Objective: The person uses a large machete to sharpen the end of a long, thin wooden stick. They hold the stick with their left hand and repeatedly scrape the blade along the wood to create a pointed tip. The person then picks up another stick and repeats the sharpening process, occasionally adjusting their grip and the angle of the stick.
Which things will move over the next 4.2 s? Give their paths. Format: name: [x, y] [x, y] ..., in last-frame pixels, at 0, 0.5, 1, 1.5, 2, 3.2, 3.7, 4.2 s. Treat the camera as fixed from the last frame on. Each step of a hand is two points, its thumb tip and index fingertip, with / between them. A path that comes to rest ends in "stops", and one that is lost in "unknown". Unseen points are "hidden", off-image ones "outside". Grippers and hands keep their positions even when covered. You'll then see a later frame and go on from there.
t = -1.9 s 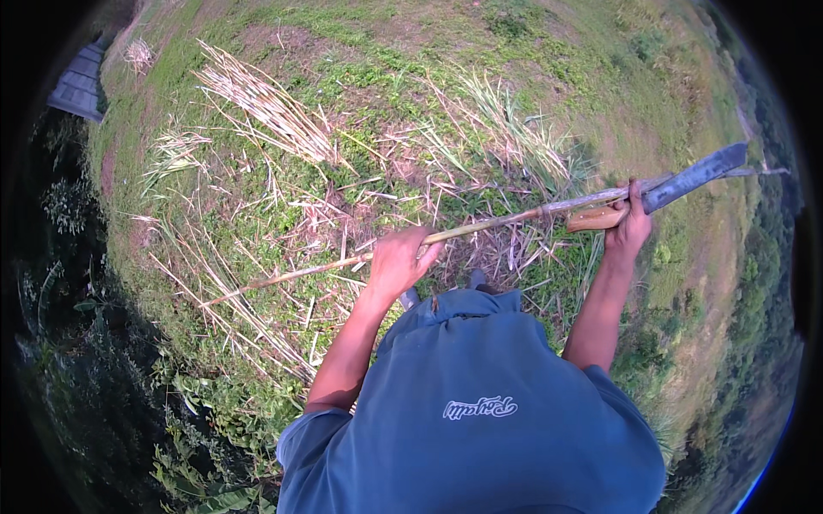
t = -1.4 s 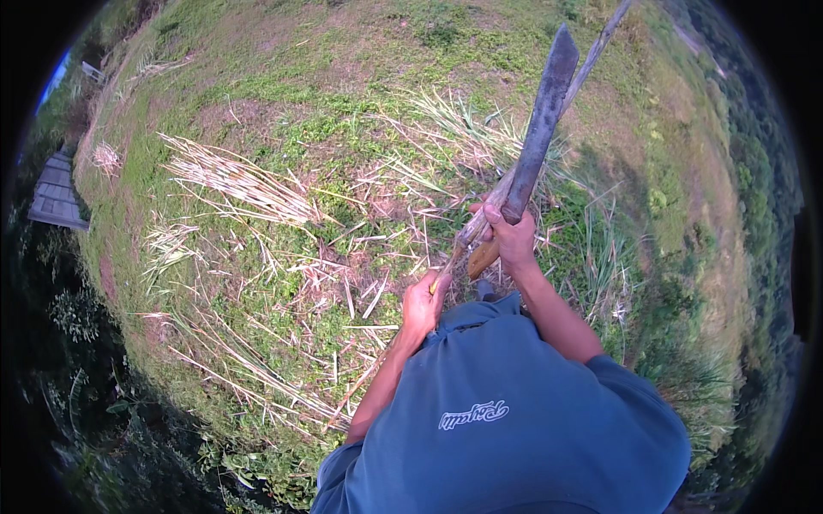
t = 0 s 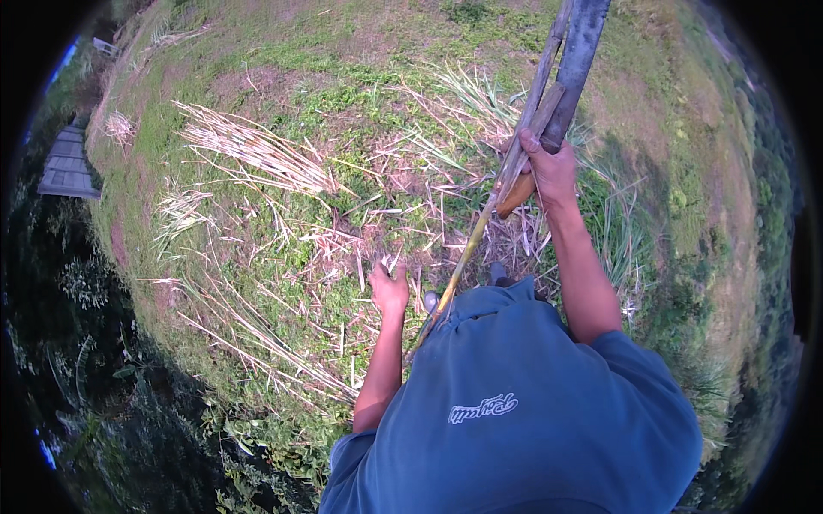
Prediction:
long cane stalk: [496, 198] [474, 174] [506, 185] [505, 168] [502, 185] [561, 125] [553, 117] [538, 87]
machete with wooden handle: [564, 105] [553, 94] [599, 75] [568, 83] [573, 95] [626, 39] [615, 31] [591, 12]
left hand: [399, 259]/[386, 255] [443, 237]/[449, 259] [466, 251]/[479, 266] [477, 205]/[492, 228] [436, 226]/[432, 216] [552, 153]/[537, 156] [484, 135]/[494, 148] [525, 114]/[526, 132]
right hand: [516, 131]/[514, 134] [503, 140]/[503, 139] [556, 98]/[548, 105] [522, 134]/[516, 128] [515, 140]/[522, 137] [592, 55]/[585, 62] [585, 51]/[576, 53] [567, 29]/[562, 34]

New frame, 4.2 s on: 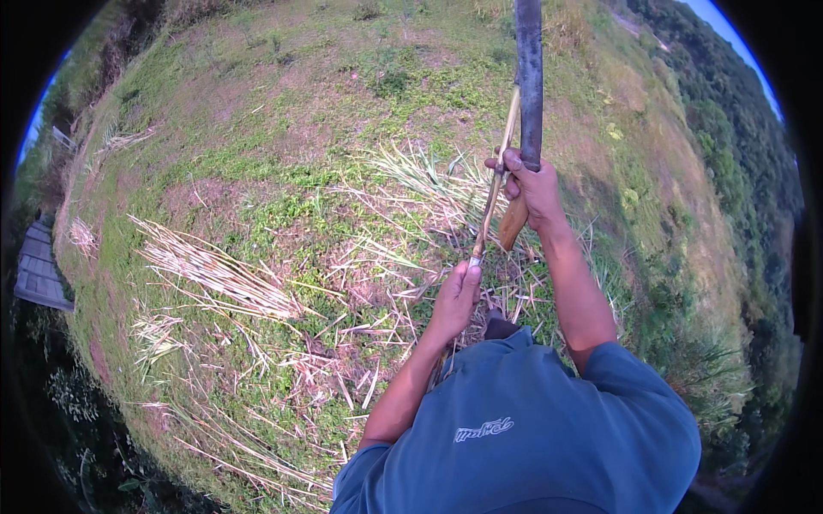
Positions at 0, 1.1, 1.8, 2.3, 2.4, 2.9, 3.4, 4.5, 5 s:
long cane stalk: [484, 234] [481, 188] [478, 185] [475, 193] [472, 190] [464, 188] [474, 193] [484, 179] [464, 175]
machete with wooden handle: [531, 116] [548, 119] [490, 89] [462, 122] [471, 81] [445, 123] [441, 135] [505, 47] [485, 66]
left hand: [474, 268]/[478, 282] [452, 322]/[448, 348] [466, 326]/[461, 339] [464, 326]/[460, 334] [463, 324]/[458, 331] [456, 324]/[451, 330] [444, 324]/[444, 345] [458, 331]/[454, 354] [458, 348]/[456, 354]
right hand: [507, 152]/[501, 153] [522, 148]/[509, 151] [544, 112]/[546, 128] [515, 129]/[524, 142] [517, 104]/[524, 118] [494, 125]/[503, 128] [500, 147]/[508, 157] [546, 68]/[554, 89] [532, 82]/[543, 103]

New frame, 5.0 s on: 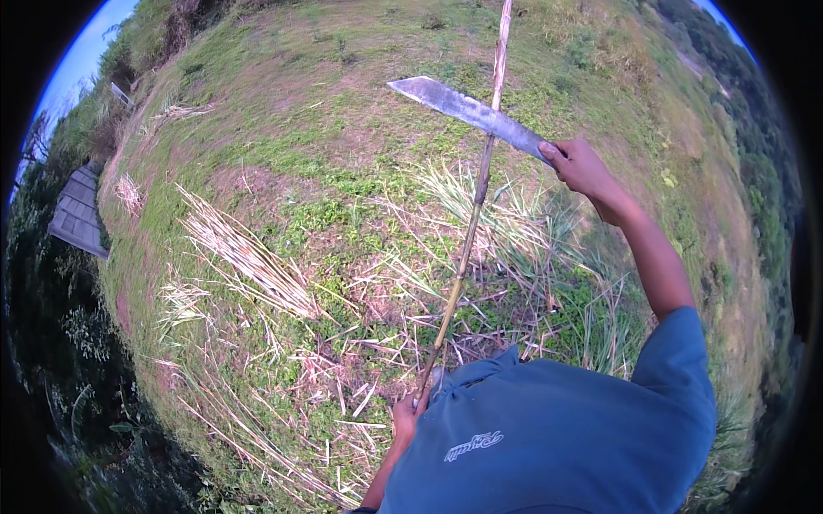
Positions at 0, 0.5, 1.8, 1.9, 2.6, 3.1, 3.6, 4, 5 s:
long cane stalk: [472, 227] [479, 240] [458, 263] [455, 260] [434, 238] [413, 233] [451, 235] [465, 242] [485, 231]
machete with wooden handle: [492, 122] [476, 139] [446, 237] [434, 227] [444, 129] [459, 115] [452, 141] [492, 120] [582, 37]
left hand: [426, 395]/[426, 399] [428, 396]/[423, 405] [423, 394]/[422, 403] [421, 395]/[420, 400] [401, 392]/[395, 389] [354, 387]/[364, 408] [375, 385]/[383, 407] [389, 379]/[399, 392] [397, 384]/[401, 407]
right hand: [542, 144]/[555, 168] [526, 163]/[540, 180] [493, 231]/[514, 231] [488, 221]/[510, 222] [498, 147]/[519, 157] [502, 159]/[507, 184] [503, 172]/[516, 184] [533, 165]/[532, 181] [608, 70]/[609, 94]

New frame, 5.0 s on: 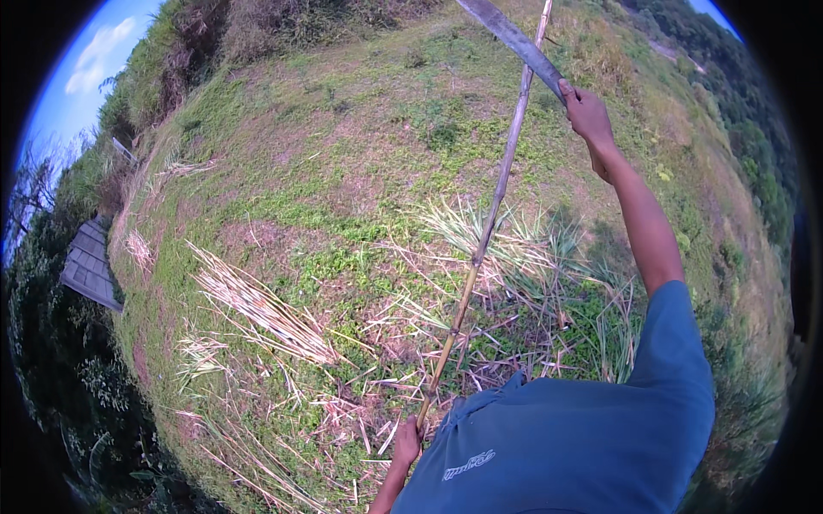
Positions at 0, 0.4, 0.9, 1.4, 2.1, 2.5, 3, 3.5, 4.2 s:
long cane stalk: [478, 260] [483, 279] [485, 284] [476, 289] [463, 273] [459, 274] [476, 287] [479, 324] [478, 315]
machete with wooden handle: [532, 57] [503, 124] [469, 204] [451, 265] [454, 175] [483, 143] [467, 191] [457, 260] [466, 184]
left hand: [413, 414]/[420, 436] [416, 430]/[425, 450] [423, 434]/[429, 454] [432, 436]/[441, 446] [448, 364]/[461, 366] [462, 381]/[458, 381] [461, 382]/[466, 382] [437, 387]/[450, 388] [454, 398]/[464, 401]
right hand: [560, 82]/[568, 104] [542, 141]/[556, 160] [516, 200]/[537, 212] [495, 256]/[513, 257] [507, 195]/[521, 211] [535, 155]/[558, 173] [517, 203]/[538, 214] [505, 258]/[529, 267] [505, 196]/[535, 208]

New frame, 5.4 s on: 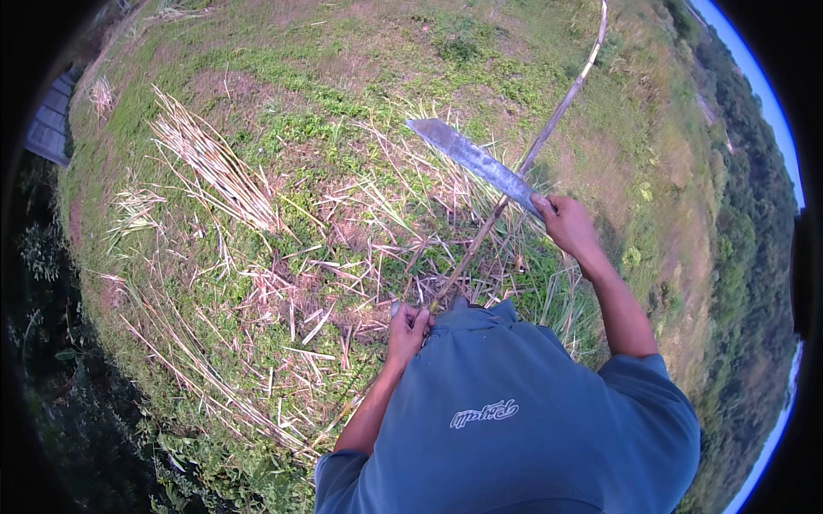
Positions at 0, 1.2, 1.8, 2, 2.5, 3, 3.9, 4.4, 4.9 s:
long cane stalk: [484, 231] [502, 212] [501, 218] [498, 215] [498, 222] [494, 217] [497, 193] [509, 167] [517, 178]
machete with wooden handle: [494, 171] [566, 123] [563, 119] [565, 122] [563, 130] [542, 126] [569, 89] [586, 54] [606, 66]
left hand: [426, 310]/[421, 318] [486, 232]/[495, 243] [433, 234]/[439, 241] [484, 203]/[487, 208] [480, 204]/[490, 221] [495, 233]/[483, 223] [501, 205]/[493, 197] [537, 141]/[525, 158] [515, 134]/[524, 153]
right hand: [535, 197]/[546, 216] [525, 162]/[521, 164] [521, 165]/[519, 170] [523, 168]/[517, 170] [524, 181]/[520, 180] [512, 177]/[511, 179] [576, 118]/[555, 135] [560, 66]/[562, 84] [576, 74]/[568, 80]

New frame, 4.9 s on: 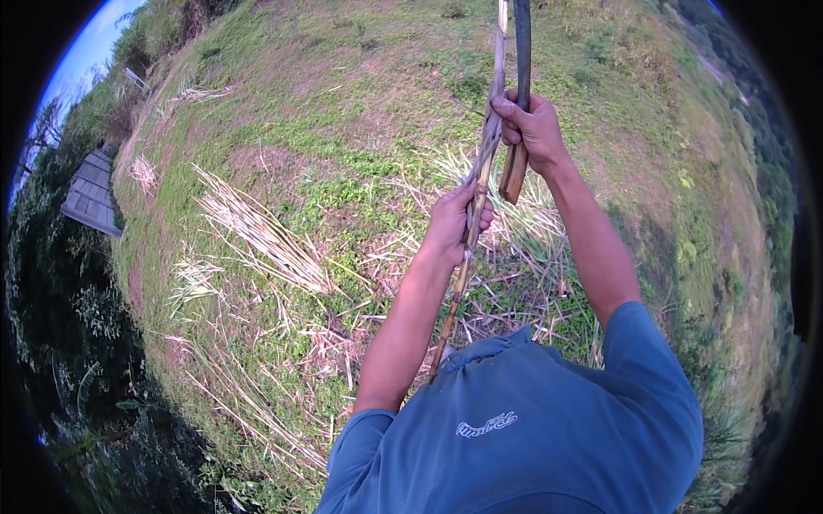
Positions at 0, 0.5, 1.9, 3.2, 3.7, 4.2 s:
long cane stalk: [476, 216] [480, 211] [486, 198] [483, 173] [489, 160] [484, 160]
machete with wooden handle: [523, 77] [523, 74] [535, 39] [533, 59] [545, 66] [551, 59]
left hand: [469, 176]/[483, 190] [474, 141]/[492, 163] [516, 92]/[504, 102] [458, 105]/[470, 120] [446, 73]/[455, 86] [490, 79]/[506, 91]
right hand: [495, 100]/[497, 108] [499, 106]/[503, 110] [506, 53]/[513, 71] [515, 78]/[504, 87] [529, 76]/[502, 89] [526, 79]/[512, 82]

